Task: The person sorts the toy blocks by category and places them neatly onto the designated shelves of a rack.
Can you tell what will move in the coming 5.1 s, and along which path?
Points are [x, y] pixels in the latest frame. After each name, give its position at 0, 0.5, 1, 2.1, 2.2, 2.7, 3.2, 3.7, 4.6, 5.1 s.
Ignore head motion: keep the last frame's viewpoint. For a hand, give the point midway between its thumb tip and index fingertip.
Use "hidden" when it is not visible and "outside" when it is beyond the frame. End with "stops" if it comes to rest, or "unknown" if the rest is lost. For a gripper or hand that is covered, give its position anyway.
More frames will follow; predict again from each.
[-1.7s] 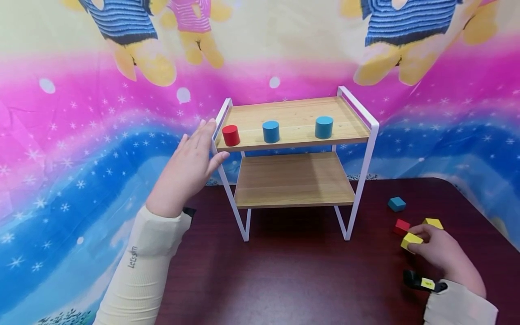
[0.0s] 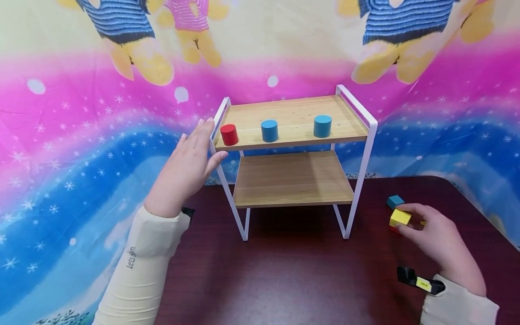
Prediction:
yellow cube: [399, 218] [394, 215] [385, 214] [368, 205] [366, 205] [350, 201] [341, 199] [324, 193] [301, 187] [290, 185]
right hand: [403, 220] [395, 215] [386, 215] [369, 205] [367, 204] [353, 201] [345, 199] [327, 192] [303, 186] [291, 185]

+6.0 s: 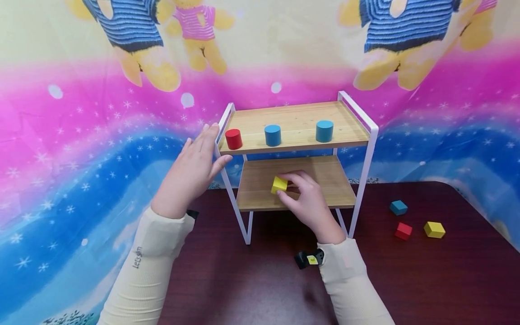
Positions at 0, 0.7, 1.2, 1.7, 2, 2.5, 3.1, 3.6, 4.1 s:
yellow cube: [279, 185] [266, 188] [257, 191] [251, 194] stops
right hand: [281, 186] [268, 189] [259, 193] [252, 196] [250, 196] [248, 198] [251, 197] [257, 197] [272, 200]

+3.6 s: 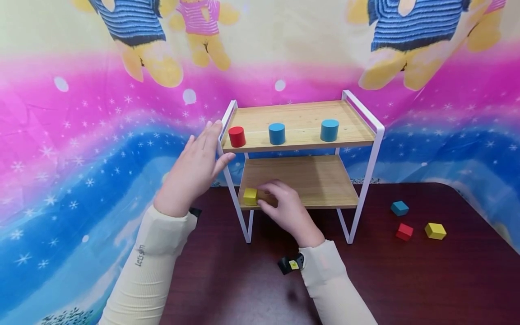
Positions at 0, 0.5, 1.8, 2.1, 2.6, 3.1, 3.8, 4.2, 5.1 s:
right hand: [260, 196] [275, 200] [329, 204] [344, 200] [366, 195] [386, 191] [399, 198] [407, 202] [412, 213]

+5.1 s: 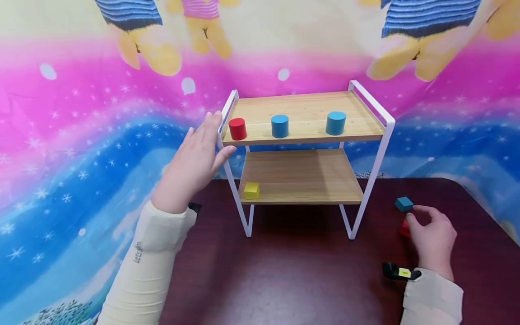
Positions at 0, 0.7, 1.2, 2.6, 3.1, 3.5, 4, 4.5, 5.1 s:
red cube: [405, 228] [405, 228] [410, 226] [411, 227] [409, 226] [409, 224] [410, 222] [411, 219] [416, 218]
right hand: [418, 211] [416, 219] [413, 221] [409, 224] [408, 223] [407, 221] [408, 219] [407, 216] [411, 215]

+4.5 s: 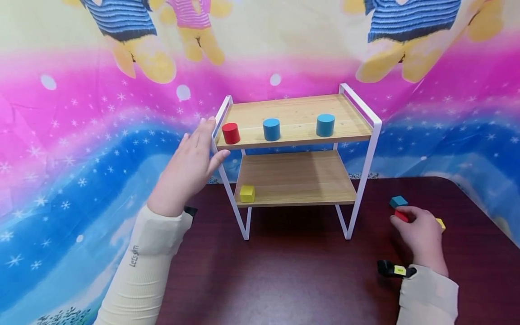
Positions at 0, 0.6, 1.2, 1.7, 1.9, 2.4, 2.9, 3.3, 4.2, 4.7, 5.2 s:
red cube: [401, 217] [405, 215] [400, 213] [395, 211] [393, 210] [392, 209] [391, 207] [389, 207] [378, 208] [373, 208] [364, 208]
right hand: [400, 214] [404, 213] [399, 211] [393, 209] [392, 208] [389, 207] [389, 205] [385, 203] [374, 205] [369, 206] [359, 207]

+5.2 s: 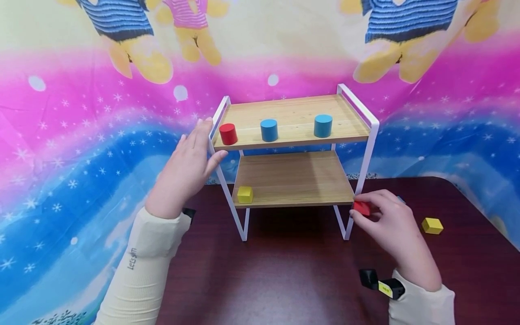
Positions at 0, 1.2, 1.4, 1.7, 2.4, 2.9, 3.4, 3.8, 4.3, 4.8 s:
red cube: [362, 209] [341, 205] [342, 203] [342, 201] [337, 197] [327, 197] [315, 201] [306, 198] [295, 195] [286, 192]
right hand: [357, 207] [338, 204] [339, 201] [340, 199] [337, 196] [326, 198] [313, 201] [304, 198] [291, 195] [283, 193]

